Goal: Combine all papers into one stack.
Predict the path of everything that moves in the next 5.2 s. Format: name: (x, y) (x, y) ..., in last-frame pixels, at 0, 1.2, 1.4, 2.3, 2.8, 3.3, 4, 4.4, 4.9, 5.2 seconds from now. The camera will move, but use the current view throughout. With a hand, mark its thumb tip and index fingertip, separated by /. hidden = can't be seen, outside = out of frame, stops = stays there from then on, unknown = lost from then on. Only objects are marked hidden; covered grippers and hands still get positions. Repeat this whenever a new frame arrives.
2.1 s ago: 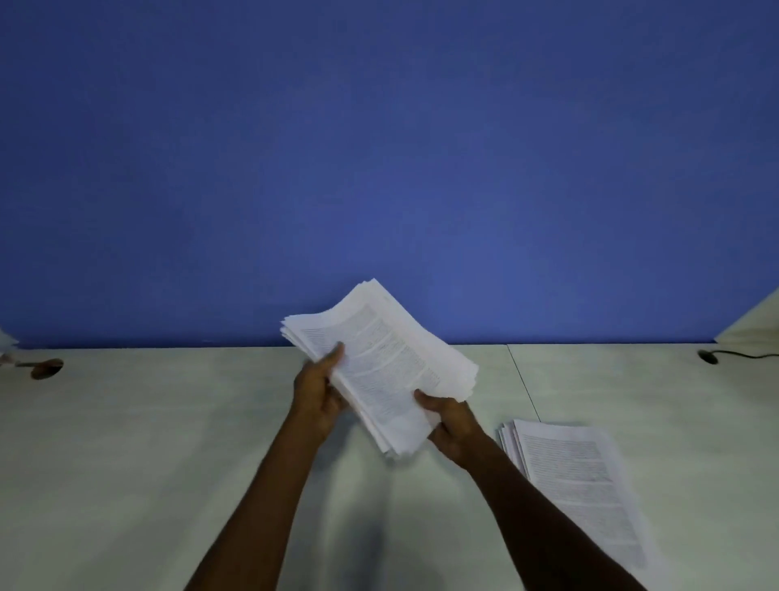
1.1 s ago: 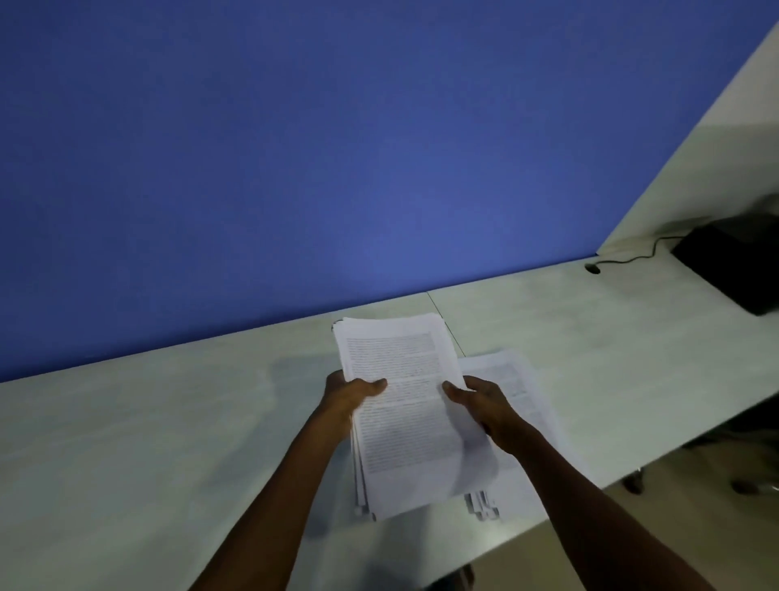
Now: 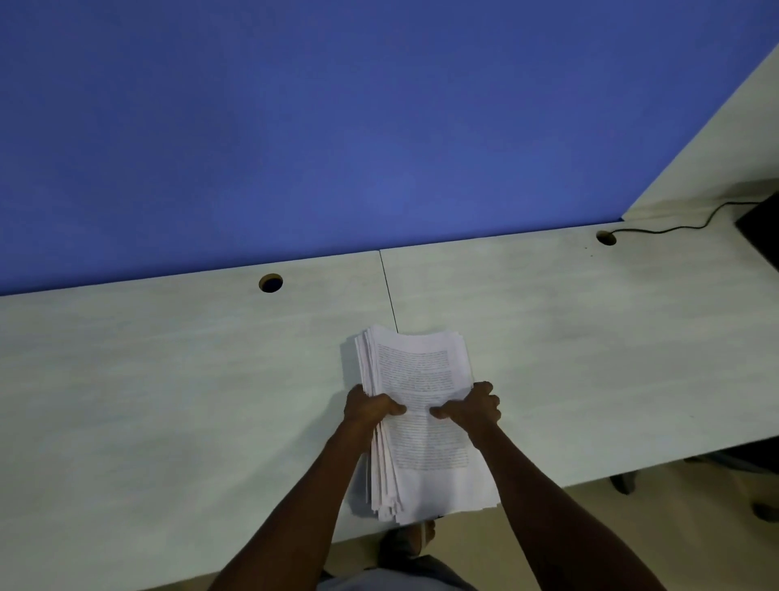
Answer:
stack of printed white papers: (426, 423) (177, 407) (197, 406) (203, 387) (204, 373) (217, 365) (240, 343) (236, 365) (209, 348) (229, 353)
left hand: (411, 415)/(387, 394) (51, 395)/(113, 381) (83, 383)/(126, 386) (113, 362)/(127, 370) (108, 348)/(132, 350) (133, 342)/(144, 339) (216, 356)/(193, 336) (209, 381)/(189, 351) (170, 348)/(144, 307) (222, 329)/(228, 301)
right hand: (425, 411)/(472, 398) (211, 409)/(249, 376) (245, 370)/(271, 354) (297, 326)/(266, 341) (310, 314)/(273, 329) (290, 312)/(276, 322) (257, 343)/(274, 319) (260, 371)/(269, 335) (254, 352)/(260, 317) (258, 342)/(281, 306)

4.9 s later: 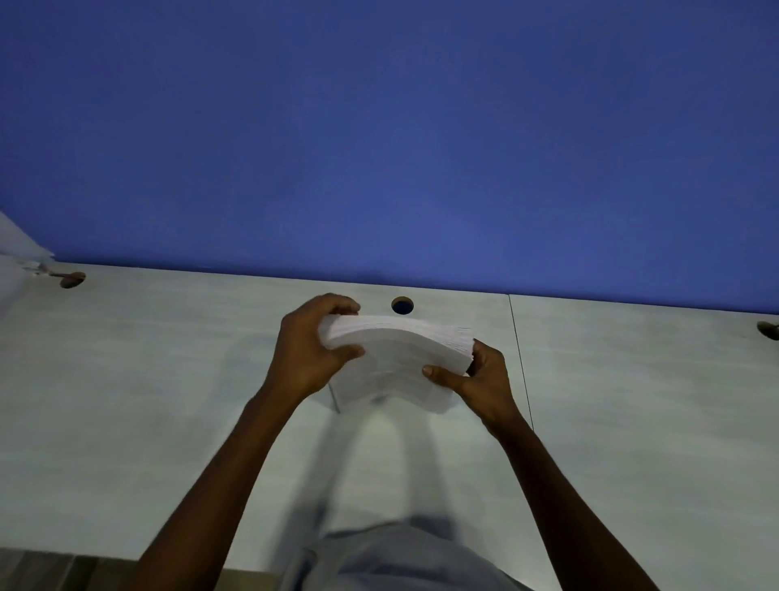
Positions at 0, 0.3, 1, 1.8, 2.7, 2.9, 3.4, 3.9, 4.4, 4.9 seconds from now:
stack of printed white papers: (394, 359) (401, 368) (419, 325) (414, 383) (416, 369) (421, 375) (422, 377) (418, 345) (404, 365) (410, 389)
left hand: (369, 352)/(354, 310) (407, 344)/(412, 319) (365, 349)/(349, 329) (370, 386)/(370, 353) (391, 368)/(372, 337) (392, 361)/(377, 340) (402, 365)/(412, 334) (386, 316)/(373, 310) (365, 390)/(348, 369) (357, 389)/(364, 365)
right hand: (425, 372)/(438, 340) (428, 363)/(450, 333) (452, 351)/(484, 328) (457, 388)/(469, 368) (434, 372)/(456, 346) (441, 376)/(463, 352) (442, 375)/(463, 345) (472, 359)/(491, 342) (443, 396)/(466, 375) (453, 404)/(464, 383)

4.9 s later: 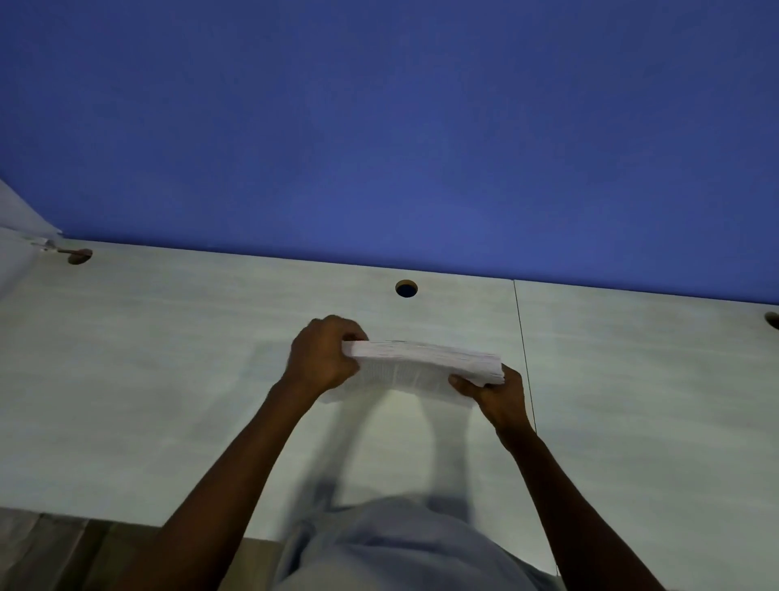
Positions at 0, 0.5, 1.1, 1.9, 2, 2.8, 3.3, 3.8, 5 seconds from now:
stack of printed white papers: (411, 368) (422, 312) (421, 339) (424, 337) (424, 340) (415, 395) stops
left hand: (359, 366)/(367, 343) (403, 308)/(394, 297) (391, 331)/(380, 303) (398, 354)/(387, 327) (398, 356)/(390, 328) (395, 385)/(372, 362) (395, 385)/(370, 363) (410, 385)/(392, 347) (407, 427)/(390, 352)
right hand: (454, 384)/(465, 364) (447, 356)/(454, 339) (443, 344)/(462, 319) (439, 357)/(458, 328) (441, 360)/(455, 330) (441, 386)/(465, 366) (399, 360)/(376, 330) (420, 396)/(440, 347) (387, 484)/(385, 454)

